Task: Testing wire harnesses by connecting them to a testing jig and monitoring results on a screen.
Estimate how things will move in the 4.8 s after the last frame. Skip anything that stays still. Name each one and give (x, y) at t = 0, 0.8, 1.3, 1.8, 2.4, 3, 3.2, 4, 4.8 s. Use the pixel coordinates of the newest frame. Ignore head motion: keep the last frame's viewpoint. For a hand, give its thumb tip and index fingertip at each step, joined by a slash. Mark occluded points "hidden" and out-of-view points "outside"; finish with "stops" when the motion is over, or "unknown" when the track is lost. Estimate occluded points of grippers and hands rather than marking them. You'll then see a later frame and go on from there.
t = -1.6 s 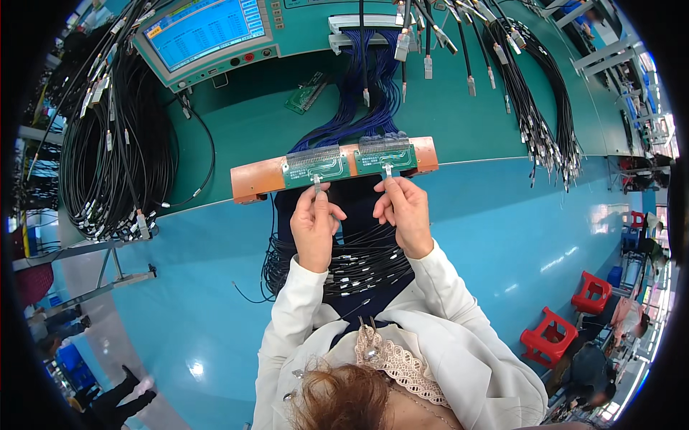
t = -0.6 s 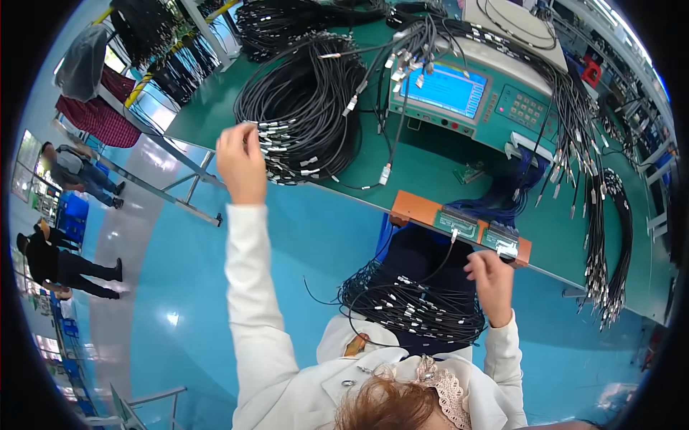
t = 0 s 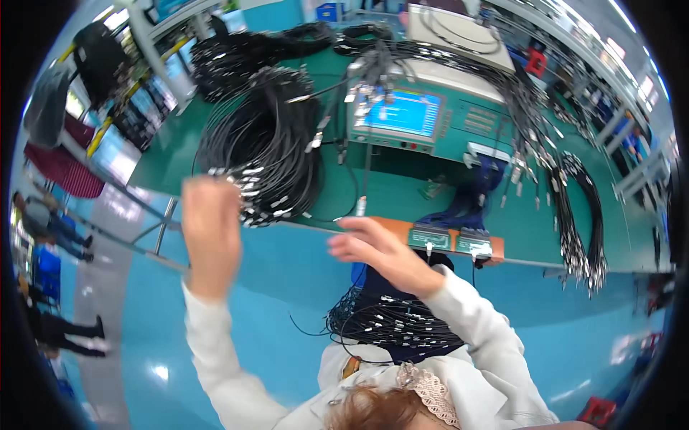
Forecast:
black cable with metal connectors: (361, 358) (361, 358) (384, 335) (428, 330) hidden hidden hidden hidden hidden
black cable with metal connectors: (198, 156) (215, 298) (351, 355) (417, 357) (395, 353) (401, 350) (404, 350) (409, 347) (408, 346)
left hand: (232, 194)/(234, 193) (133, 240)/(137, 230) (408, 278)/(408, 264) (378, 305)/(378, 297) (391, 270)/(401, 275) (419, 266)/(428, 274) (419, 268)/(429, 274) (424, 261)/(435, 267) (421, 257)/(434, 257)
right hand: (354, 239)/(343, 232) (516, 316)/(496, 321) (472, 273)/(469, 272) (532, 322)/(531, 323) (476, 269)/(466, 272) (467, 270)/(464, 270) stops

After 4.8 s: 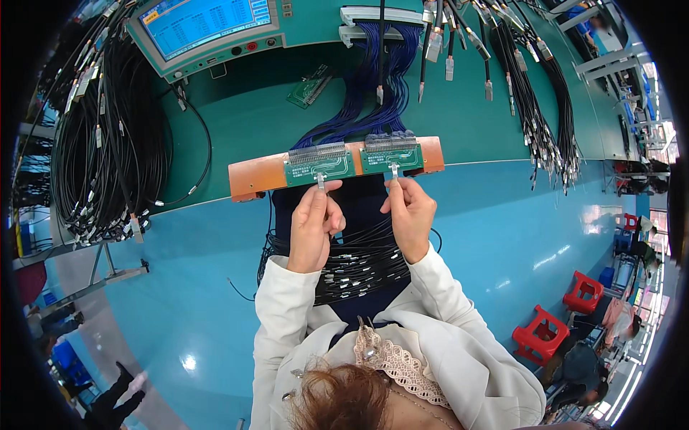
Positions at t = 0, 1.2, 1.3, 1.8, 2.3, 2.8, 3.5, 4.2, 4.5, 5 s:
black cable with metal connectors: (353, 284) (285, 269) (307, 272) (307, 272) (307, 272) (307, 272) (307, 272) hidden hidden hidden
black cable with metal connectors: hidden (52, 213) (54, 211) (149, 292) (161, 314) (358, 292) (365, 275) (345, 290) (348, 287) (353, 285)
left hand: (320, 192)/(340, 185) (91, 223)/(85, 220) (88, 215)/(82, 208) (207, 325)/(188, 323) (75, 314)/(72, 300) (138, 295)/(152, 295) (187, 295)/(183, 282) (283, 223)/(297, 222) (323, 208)/(337, 213) (326, 205)/(341, 210)
right hand: (394, 183)/(387, 184) (362, 196)/(364, 194) (336, 210)/(339, 208) (159, 183)/(149, 198) (397, 284)/(389, 292) (562, 215)/(551, 199) (523, 227)/(519, 222) (397, 186)/(384, 187) (395, 181)/(383, 191) (400, 178)/(386, 186)

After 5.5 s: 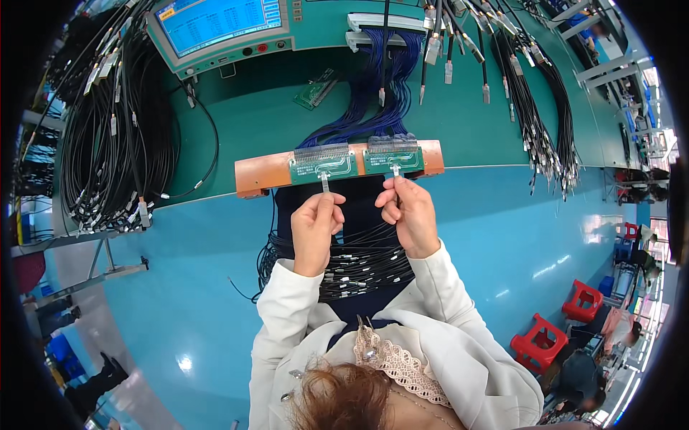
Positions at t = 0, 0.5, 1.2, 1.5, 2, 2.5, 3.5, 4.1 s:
black cable with metal connectors: (353, 285) (353, 285) (353, 279) (295, 277) (302, 279) (302, 279) (329, 279) (338, 281)
black cable with metal connectors: hidden hidden hidden hidden (55, 240) (172, 300) (332, 314) (360, 290)
left hand: (330, 196)/(344, 201) (328, 197)/(341, 202) (335, 192)/(342, 193) (107, 218)/(106, 214) (106, 236)/(94, 232) (107, 254)/(121, 229) (328, 207)/(333, 204) (130, 307)/(135, 302)

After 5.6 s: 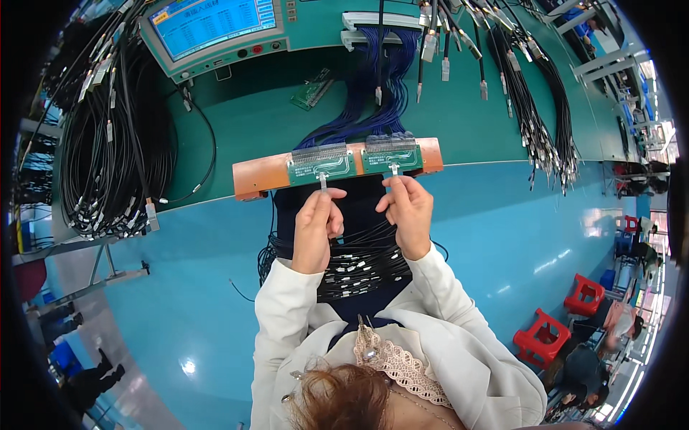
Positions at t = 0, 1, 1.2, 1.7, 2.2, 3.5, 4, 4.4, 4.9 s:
black cable with metal connectors: (353, 285) (345, 285) (315, 294) (274, 315) (274, 315) (338, 278) (337, 284) hidden hidden
black cable with metal connectors: hidden hidden hidden (38, 206) (135, 290) (342, 309) (363, 326) (348, 301) (359, 294)
left hand: (325, 195)/(344, 196) (338, 183)/(352, 189) (306, 202)/(295, 192) (76, 214)/(72, 211) (196, 294)/(162, 294) (330, 216)/(333, 214) (139, 314)/(144, 307) (227, 261)/(243, 255) (328, 203)/(345, 208)
right hand: (396, 178)/(385, 181) (404, 172)/(393, 176) (407, 171)/(401, 172) (383, 214)/(375, 219) (205, 192)/(187, 215) (396, 191)/(391, 196) (533, 229)/(527, 225) (444, 198)/(430, 205) (400, 184)/(393, 194)

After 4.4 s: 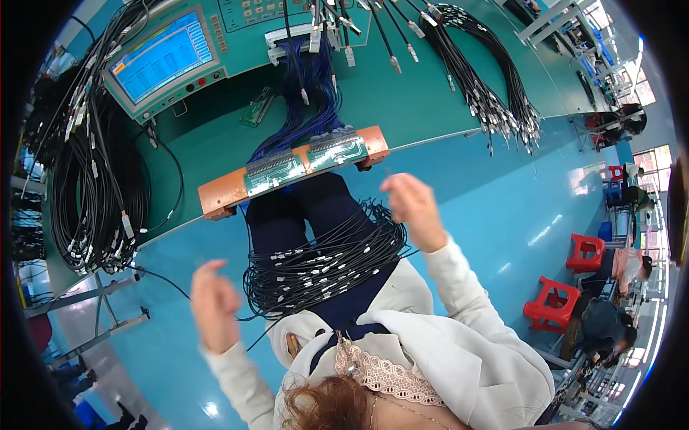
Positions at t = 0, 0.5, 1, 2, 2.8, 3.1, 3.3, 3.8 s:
black cable with metal connectors: (323, 296) (335, 289) (333, 285) (329, 281) (238, 342) stops
black cable with metal connectors: hidden hidden hidden hidden (41, 266) (129, 284) (143, 290) (190, 323)
left hand: (206, 276)/(220, 269) (289, 207)/(306, 209) (288, 201)/(300, 200) (294, 187)/(307, 190) (69, 255)/(66, 250) (144, 299)/(126, 300) (112, 278)/(125, 253) (51, 324)/(47, 314)
right hand: (397, 180)/(386, 190) (354, 177)/(348, 187) (352, 172)/(340, 183) (356, 163)/(347, 175) (279, 228)/(270, 230) (162, 185)/(151, 213) (172, 171)/(145, 222) (396, 244)/(386, 258)

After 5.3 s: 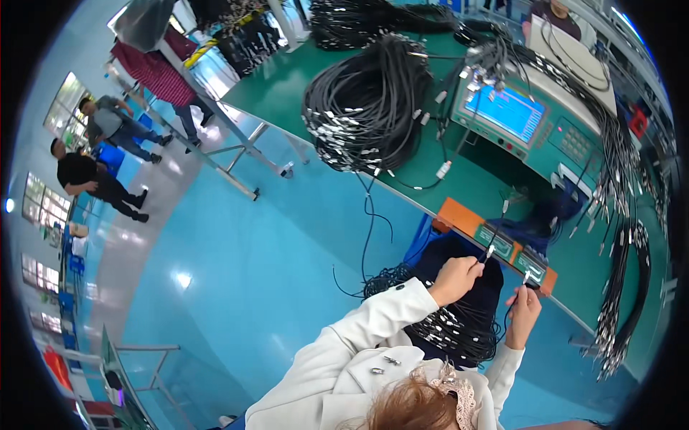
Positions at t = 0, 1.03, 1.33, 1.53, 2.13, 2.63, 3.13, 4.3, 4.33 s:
black cable with metal connectors: (431, 328) (500, 379) (412, 337) (443, 365) (438, 330) (453, 325) stops
black cable with metal connectors: (371, 290) (445, 379) (384, 329) (422, 379) (431, 341) (454, 335) (455, 333) stops
left hand: (482, 264)/(476, 274) (439, 245)/(458, 227) unknown
right hand: (524, 285)/(515, 291) (609, 336)/(601, 327) unknown

